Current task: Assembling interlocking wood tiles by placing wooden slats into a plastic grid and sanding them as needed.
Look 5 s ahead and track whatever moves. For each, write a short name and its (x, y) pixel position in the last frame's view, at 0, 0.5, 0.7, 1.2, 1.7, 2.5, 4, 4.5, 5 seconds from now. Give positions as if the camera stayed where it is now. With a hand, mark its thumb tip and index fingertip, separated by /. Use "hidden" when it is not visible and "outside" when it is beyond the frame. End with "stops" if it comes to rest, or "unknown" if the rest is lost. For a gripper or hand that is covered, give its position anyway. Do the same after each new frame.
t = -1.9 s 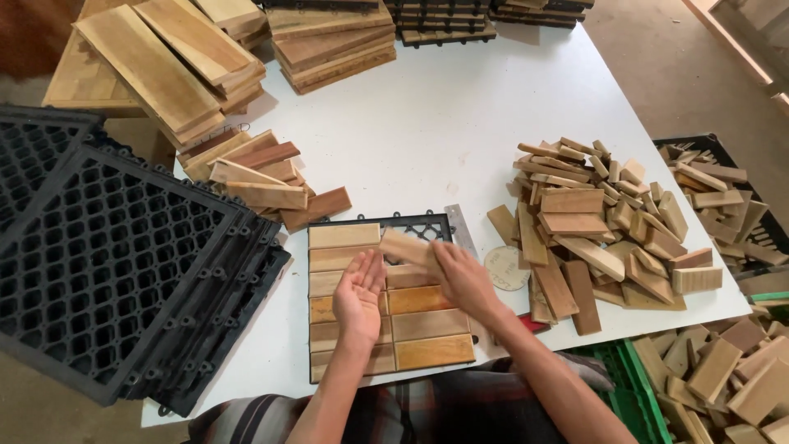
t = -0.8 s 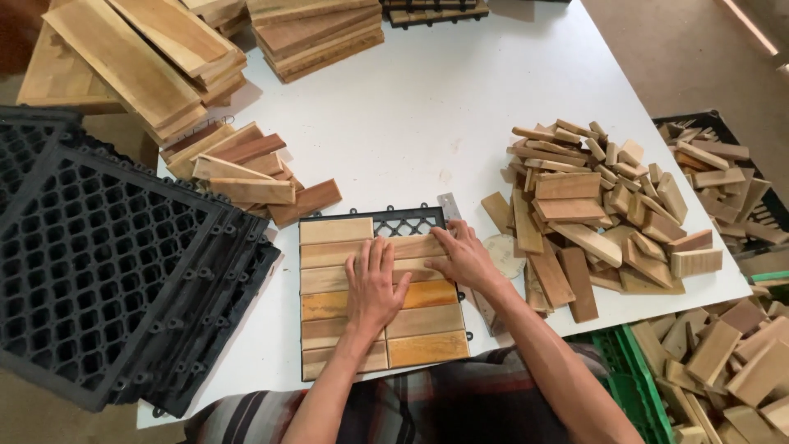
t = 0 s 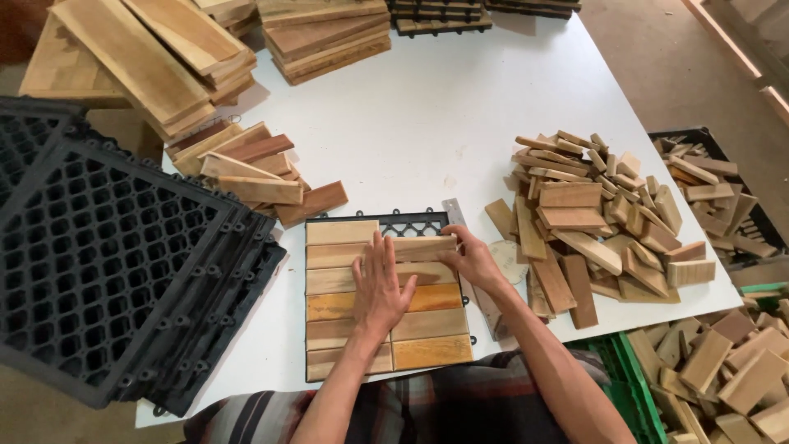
light tan wooden slat: (420, 248) (403, 274) (372, 255) (254, 160) stops
pinkish tan wooden slat: (572, 218) (572, 218) (572, 218) (572, 218) (567, 220) (550, 267) (410, 247) (408, 249) (409, 255)
left hand: (415, 278)/(390, 236) (386, 282)/(371, 259) (350, 269)/(344, 258) (326, 256)/(335, 245) (434, 287)/(444, 286) (586, 253)/(579, 254) (401, 285)/(383, 236) (403, 287)/(382, 239) (408, 296)/(387, 245)
right hand: (439, 259)/(443, 233) (394, 293)/(385, 290) (363, 272)/(373, 284) (324, 243)/(325, 226) (587, 230)/(590, 230) (603, 238)/(575, 236) (442, 250)/(430, 234) (411, 283)/(422, 234) (401, 290)/(420, 243)

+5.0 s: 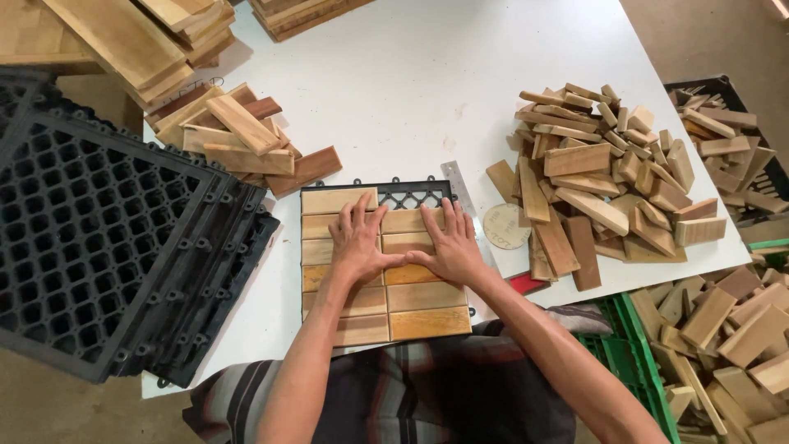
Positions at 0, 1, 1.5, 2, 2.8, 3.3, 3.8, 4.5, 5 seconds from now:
pale cream wooden slat: (594, 210) (594, 210) (578, 202) (527, 223) (496, 296) (471, 276) (464, 260) (401, 236) (487, 244)
left hand: (409, 262)/(386, 211) (384, 226)/(379, 205) (416, 236)/(402, 205) (452, 248)/(446, 216) (498, 259)/(524, 280) (468, 242)/(500, 272) (457, 241)/(462, 232) (403, 224)/(389, 225) (442, 249)/(450, 242)
right hand: (403, 256)/(421, 207) (401, 267)/(420, 215) (567, 207)/(605, 189) (525, 233)/(538, 215) (556, 180)/(560, 178) (533, 197)/(526, 178) (484, 217)/(453, 223) (413, 257)/(403, 230) (510, 236)/(501, 233)

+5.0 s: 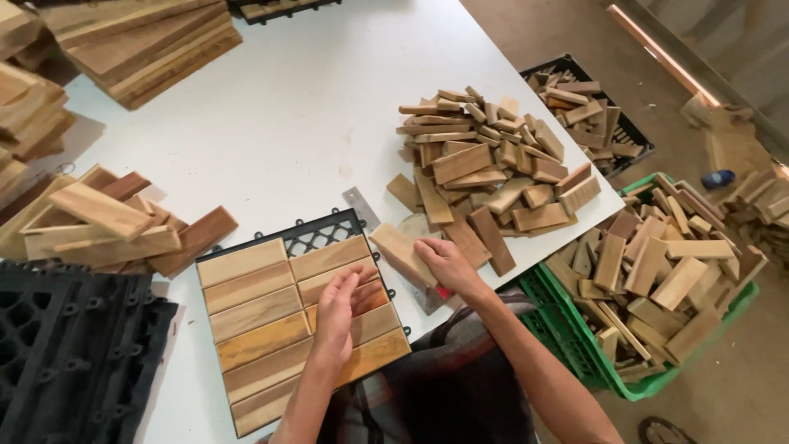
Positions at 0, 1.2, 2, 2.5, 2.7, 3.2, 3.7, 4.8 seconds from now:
pale cream wooden slat: (403, 255) (437, 233) stops
streaked light brown wooden slat: hidden (481, 217) (480, 206) (396, 253) (327, 280) (80, 213) stops
left hand: (355, 275)/(362, 266) (393, 287)/(402, 286) (389, 285)/(400, 286) (381, 273)/(388, 264) (323, 290)/(336, 287) (171, 260)/(181, 249) (406, 272)/(408, 264) (452, 161)/(464, 164)
right hand: (419, 242)/(411, 241) (474, 221)/(483, 210) (532, 183)/(525, 215) (425, 258)/(425, 264) (341, 297)/(351, 314) (144, 271)/(162, 255) (449, 201)/(454, 190) (489, 174)/(496, 151)

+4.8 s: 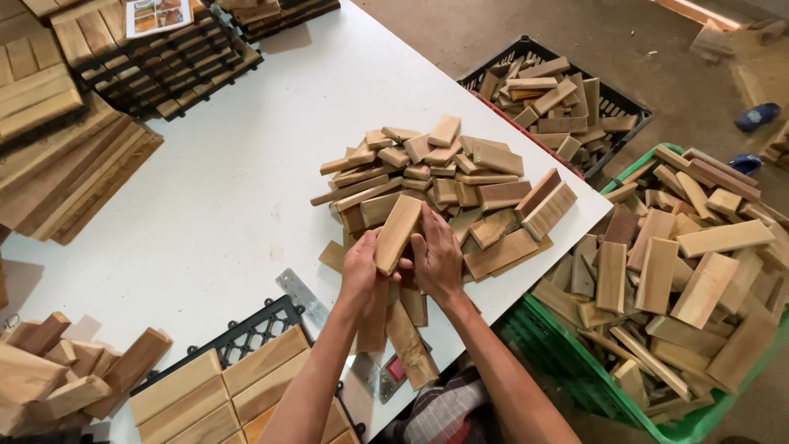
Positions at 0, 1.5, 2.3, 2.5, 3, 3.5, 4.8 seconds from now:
reddish brown wooden slat: hidden hidden (359, 219) (371, 217) (372, 264) (354, 291) (381, 268)
beige wooden slat: hidden (313, 307) (386, 207) (399, 213) (429, 208) (381, 235) (378, 241)
left hand: (372, 231)/(391, 228) outside/(45, 442) (372, 228)/(344, 215) (361, 230)/(334, 226) (346, 287)/(343, 282) (334, 317)/(332, 306) (375, 276)/(366, 260)
right hand: (414, 237)/(423, 204) outside/(47, 372) (389, 229)/(397, 183) (403, 226)/(397, 198) (404, 219)/(426, 182) (383, 249)/(388, 240) (390, 265)/(386, 239)

